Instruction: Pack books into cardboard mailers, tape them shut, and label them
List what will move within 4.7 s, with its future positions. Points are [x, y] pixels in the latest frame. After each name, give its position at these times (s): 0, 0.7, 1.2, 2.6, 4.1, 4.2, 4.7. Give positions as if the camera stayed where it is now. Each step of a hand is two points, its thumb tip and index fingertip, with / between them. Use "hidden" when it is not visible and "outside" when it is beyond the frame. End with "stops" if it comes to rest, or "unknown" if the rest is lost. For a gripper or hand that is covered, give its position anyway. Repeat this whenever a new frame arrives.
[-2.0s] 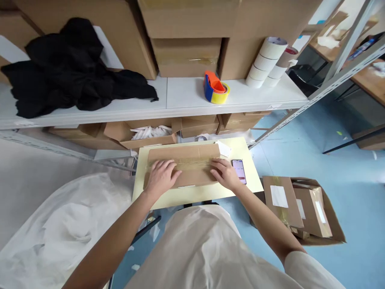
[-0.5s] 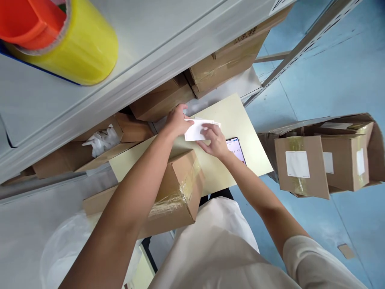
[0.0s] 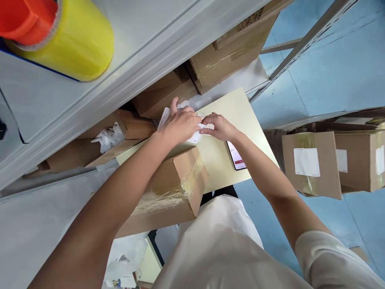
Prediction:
white shipping label: hidden [202, 127] [206, 124] outside outside outside [95, 251]
stack of white labels: [183, 126] [184, 132] [178, 119] hidden hidden hidden [188, 143]
left hand: [197, 126]/[201, 125] [193, 121]/[190, 127] [182, 107]/[182, 112] outside/[100, 286] outside outside [38, 244]/[53, 235]
right hand: [198, 133]/[201, 130] [203, 134]/[201, 127] [222, 128]/[214, 131] outside/[94, 288] outside outside [108, 277]/[126, 258]

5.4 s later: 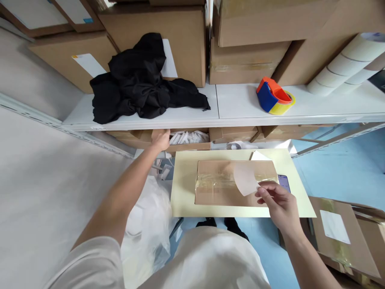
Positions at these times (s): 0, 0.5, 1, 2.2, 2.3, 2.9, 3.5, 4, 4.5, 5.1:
taped cardboard mailer: [235, 183] [235, 183] [235, 183] [235, 183] [235, 183] [229, 181] [229, 181] [258, 196] outside outside
white shipping label: [245, 177] [228, 186] [238, 181] [230, 175] [231, 176] [230, 176] [228, 176] [253, 188] outside outside
left hand: [172, 143]/[173, 136] [233, 210]/[225, 206] [223, 197]/[219, 201] [217, 180]/[214, 180] [222, 181]/[220, 175] [207, 180]/[198, 163] [202, 180]/[198, 172] [226, 184]/[217, 177] outside outside
right hand: [258, 189]/[257, 190] [242, 196]/[242, 201] [273, 203]/[281, 186] [252, 177]/[253, 173] [251, 178]/[251, 169] [264, 190]/[271, 174] [268, 183]/[272, 176] [355, 228]/[341, 207] unknown

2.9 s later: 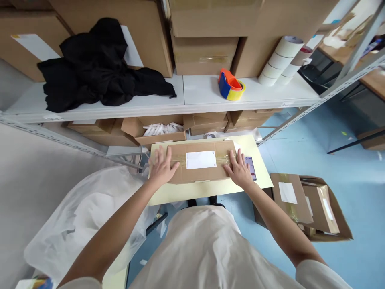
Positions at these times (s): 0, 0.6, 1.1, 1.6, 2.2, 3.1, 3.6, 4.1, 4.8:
taped cardboard mailer: [197, 161] [198, 162] [211, 167] [339, 189] [322, 200] stops
white shipping label: [201, 160] [199, 159] [208, 163] [329, 185] [321, 200] stops
white book with blue and yellow art: [35, 283] [35, 283] [35, 283] [35, 283] [35, 283] [35, 283] [35, 283] [35, 283] outside
left hand: [177, 162]/[169, 148] [172, 163]/[170, 158] [186, 158]/[182, 155] [344, 160]/[336, 150] [323, 165]/[325, 148] [163, 230]/[163, 223] [143, 281]/[142, 270] outside unknown
right hand: [226, 165]/[232, 152] [229, 159]/[234, 154] [278, 177]/[274, 167] unknown

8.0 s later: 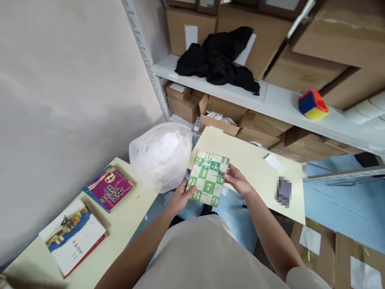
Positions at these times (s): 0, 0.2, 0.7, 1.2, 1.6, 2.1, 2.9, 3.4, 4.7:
green checkered number book: [208, 178] [230, 173] [243, 161] [244, 155] [253, 155] [249, 147] [249, 152] [252, 153] [237, 145]
left hand: [196, 187]/[197, 181] [219, 180]/[217, 176] [229, 168]/[226, 166] [231, 156]/[230, 155] [243, 156]/[245, 160] [239, 153]/[234, 150] [235, 158]/[231, 157] [236, 156]/[235, 159] [228, 146]/[227, 145]
right hand: [225, 173]/[220, 163] [243, 168]/[238, 164] [260, 154]/[253, 154] [265, 151]/[259, 151] [269, 143]/[258, 138] [265, 137]/[263, 138] [268, 142]/[266, 141] [270, 140]/[269, 136] [251, 152]/[249, 146]

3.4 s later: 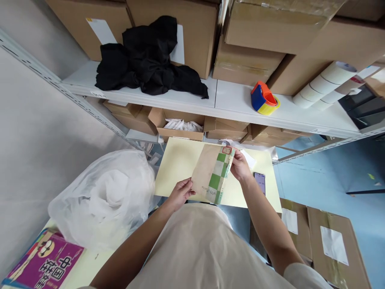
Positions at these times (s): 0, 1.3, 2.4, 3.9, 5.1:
green checkered number book: [212, 173] [195, 166] [178, 151] stops
orange and blue tape dispenser: [265, 99] [265, 99] [265, 99] [265, 99] [257, 135]
left hand: [194, 182]/[197, 183] [183, 173]/[186, 167] [171, 159]/[170, 154] [203, 155]/[204, 148] [257, 147]/[250, 135]
right hand: [226, 156]/[226, 148] [210, 173]/[210, 161] [183, 156]/[184, 153] [224, 155]/[224, 152] [264, 147]/[272, 138]

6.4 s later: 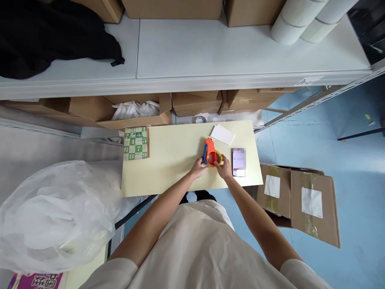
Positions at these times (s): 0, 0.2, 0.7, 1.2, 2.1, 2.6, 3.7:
white foam wrap sheet: [48, 221] [48, 221] [48, 221] [48, 221] [35, 224] [27, 232] outside
left hand: [212, 167]/[208, 159] [209, 167]/[204, 158] [175, 187]/[173, 181] [110, 216]/[109, 208] [42, 220]/[25, 209] [12, 232]/[23, 217] outside
right hand: [215, 162]/[222, 154] [217, 162]/[224, 154] [211, 171]/[213, 160] [147, 184]/[144, 183] [28, 221]/[34, 208] outside/[9, 219] unknown

